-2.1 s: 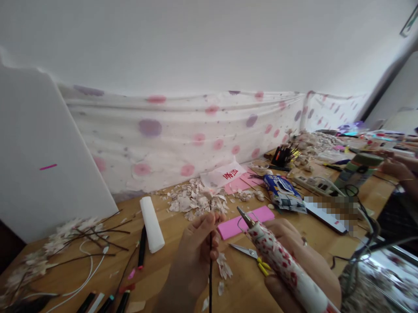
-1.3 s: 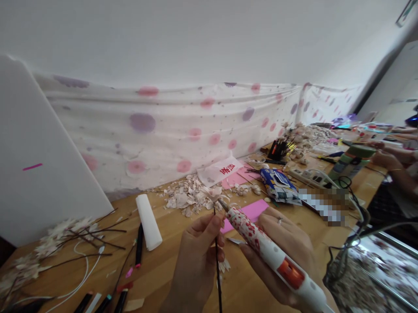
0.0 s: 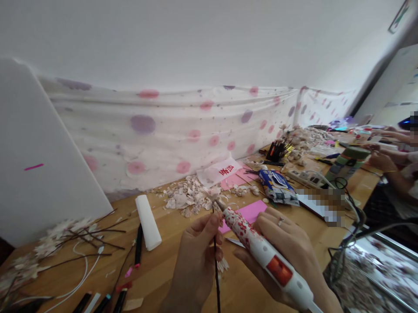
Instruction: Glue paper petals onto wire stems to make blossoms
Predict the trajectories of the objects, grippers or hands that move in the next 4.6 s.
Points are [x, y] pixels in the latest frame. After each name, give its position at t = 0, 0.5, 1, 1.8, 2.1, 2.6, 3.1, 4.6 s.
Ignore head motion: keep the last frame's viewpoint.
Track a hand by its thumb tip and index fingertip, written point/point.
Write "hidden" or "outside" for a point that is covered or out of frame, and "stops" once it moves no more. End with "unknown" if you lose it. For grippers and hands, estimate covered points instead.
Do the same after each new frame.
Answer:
brown wire stem with paper blossom: [216, 252] [217, 253] [212, 251] [201, 244] [206, 244] [203, 239] [190, 223] [186, 224]
white glue gun with red pattern: [265, 252] [267, 254] [270, 253] [296, 227] [302, 225] [300, 227] stops
left hand: [225, 215]/[222, 223] [228, 214]/[224, 223] [219, 208]/[216, 213] [206, 206]/[204, 208] [211, 206]/[208, 209] [207, 203]/[205, 208] [191, 196]/[191, 196] [192, 192]/[191, 195]
right hand: [233, 243]/[258, 250] [236, 247]/[256, 252] [240, 245]/[256, 252] [282, 225]/[286, 231] [291, 228]/[297, 232] [226, 219]/[231, 225] [194, 201]/[193, 208] [190, 204]/[194, 205]

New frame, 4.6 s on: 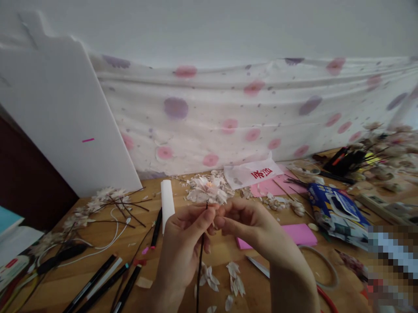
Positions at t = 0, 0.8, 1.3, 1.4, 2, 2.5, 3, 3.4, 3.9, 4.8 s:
brown wire stem with paper blossom: [201, 250] [206, 248] [211, 249] [211, 248] [214, 249] [217, 250] [211, 248] [214, 251] stops
small pale paper petal: [216, 215] [221, 203] [224, 198] [223, 198] [225, 197] [224, 197] hidden hidden hidden hidden
left hand: [216, 207]/[215, 208] [221, 209]/[217, 218] [227, 211]/[221, 220] [226, 210]/[220, 219] [230, 213]/[223, 222] [234, 216]/[226, 224] [223, 211]/[222, 222] [224, 214]/[224, 225] [227, 217]/[222, 229] [223, 218]/[222, 227]
right hand: [212, 224]/[216, 224] [231, 206]/[226, 205] [234, 201]/[229, 202] [234, 202]/[228, 202] [234, 201]/[231, 201] [233, 200]/[231, 201] [245, 213]/[231, 210] [237, 213]/[221, 200] [233, 213]/[219, 197] [237, 217]/[222, 202]

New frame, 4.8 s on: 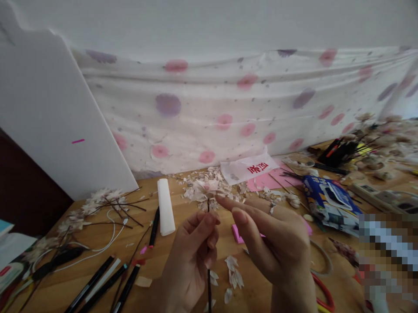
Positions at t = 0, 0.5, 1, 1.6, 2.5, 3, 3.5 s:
brown wire stem with paper blossom: [208, 248] [207, 250] [206, 249] [205, 251] [195, 251] [200, 247] [202, 247]
left hand: [217, 214]/[217, 224] [214, 214]/[216, 223] [215, 214]/[213, 222] [214, 211]/[214, 221] [202, 208]/[206, 219] [204, 205]/[202, 212] [205, 207]/[209, 222]
right hand: [230, 213]/[214, 198] [228, 216]/[213, 204] [227, 216]/[211, 204] [223, 217]/[205, 207] [222, 208]/[230, 217] unknown

